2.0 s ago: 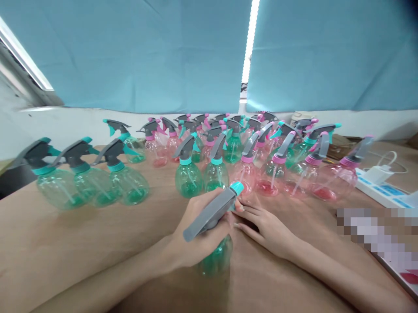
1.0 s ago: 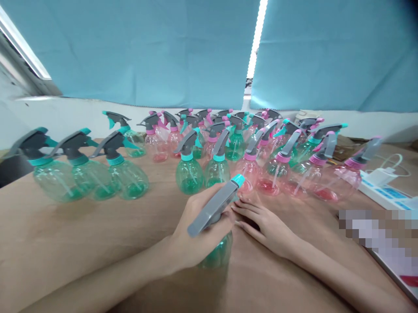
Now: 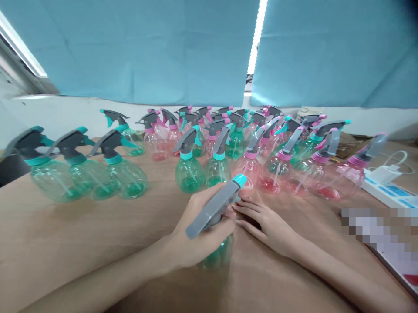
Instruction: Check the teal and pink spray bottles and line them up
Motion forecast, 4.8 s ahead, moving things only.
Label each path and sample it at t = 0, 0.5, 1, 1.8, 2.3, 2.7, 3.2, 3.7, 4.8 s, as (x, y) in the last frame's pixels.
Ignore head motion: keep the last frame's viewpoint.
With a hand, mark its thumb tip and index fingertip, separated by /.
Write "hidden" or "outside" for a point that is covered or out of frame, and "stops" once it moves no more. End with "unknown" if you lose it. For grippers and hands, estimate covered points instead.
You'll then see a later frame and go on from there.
teal spray bottle with gray trigger head: (216, 235) (215, 235) (210, 226) (204, 213) stops
left hand: (230, 217)/(234, 215) (229, 217)/(241, 206) unknown

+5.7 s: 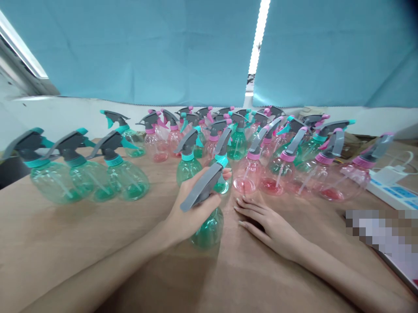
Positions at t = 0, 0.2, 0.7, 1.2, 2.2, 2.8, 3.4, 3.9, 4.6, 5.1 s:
left hand: (218, 195)/(230, 174) (218, 196)/(231, 175) (218, 196)/(230, 185) (216, 194)/(222, 193) (217, 191)/(229, 175) (220, 191)/(228, 177) (220, 194)/(227, 186) (219, 194)/(222, 192) (219, 190)/(224, 182) unknown

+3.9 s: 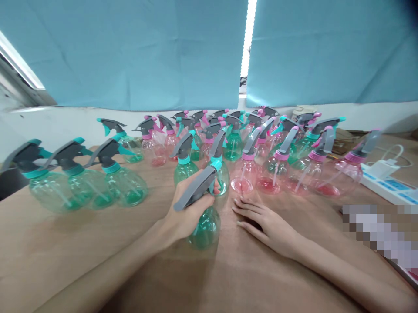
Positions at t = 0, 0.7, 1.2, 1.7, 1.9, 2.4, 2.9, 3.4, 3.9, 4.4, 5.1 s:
teal spray bottle with gray trigger head: (203, 216) (204, 214) (200, 214) (197, 214) (196, 214) (148, 191) (154, 182) (156, 177) stops
teal spray bottle with gray trigger head: (185, 169) (185, 169) (185, 169) (185, 169) (185, 169) (185, 169) (185, 169) (186, 174) (182, 190) (199, 252) (211, 233)
left hand: (215, 196)/(217, 194) (215, 192)/(219, 184) unknown
right hand: (241, 226)/(231, 211) (241, 225)/(231, 211) (241, 225)/(231, 210) (241, 225)/(231, 211) (237, 223)/(231, 212) (192, 193)/(195, 173) (175, 185)/(188, 164) (176, 185)/(190, 163) (173, 206)/(184, 176) (190, 284)/(202, 231) (232, 249)/(223, 208)

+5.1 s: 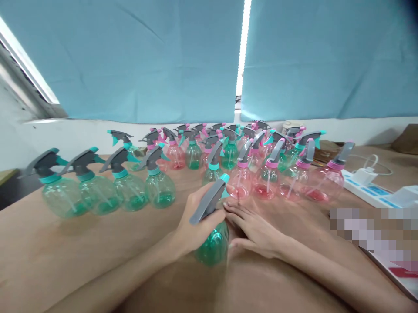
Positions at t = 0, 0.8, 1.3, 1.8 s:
left hand: (221, 212)/(228, 202) (219, 212)/(221, 207) (220, 208)/(225, 199) (223, 206)/(223, 200)
right hand: (230, 249)/(222, 212) (235, 233)/(226, 209) (233, 227)/(226, 210) (233, 227)/(226, 210)

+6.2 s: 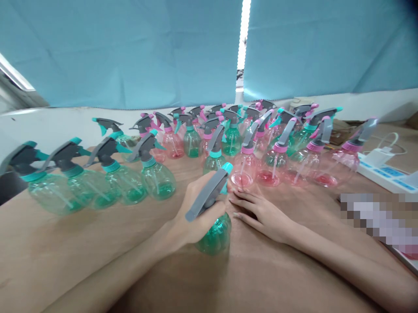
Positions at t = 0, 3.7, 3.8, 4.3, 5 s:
left hand: (223, 201)/(221, 201) (223, 201)/(220, 202) (224, 201)/(222, 197) (223, 201)/(226, 194) (226, 201)/(226, 194)

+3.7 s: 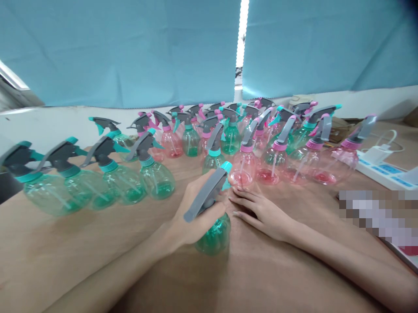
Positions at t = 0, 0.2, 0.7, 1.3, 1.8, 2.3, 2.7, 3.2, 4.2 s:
teal spray bottle with gray trigger head: (211, 219) (213, 217) (213, 218) (213, 218) (212, 218) (212, 219) (211, 221) (213, 219) (186, 191)
left hand: (223, 200)/(219, 201) (224, 200)/(222, 196) (222, 200)/(226, 193) stops
right hand: (237, 216)/(229, 198) (237, 215)/(228, 198) (237, 215)/(228, 198) (237, 215)/(228, 198) (237, 215)/(228, 198) (237, 215)/(228, 199) (236, 215)/(228, 198) (238, 216)/(229, 203) (184, 208)/(191, 180)

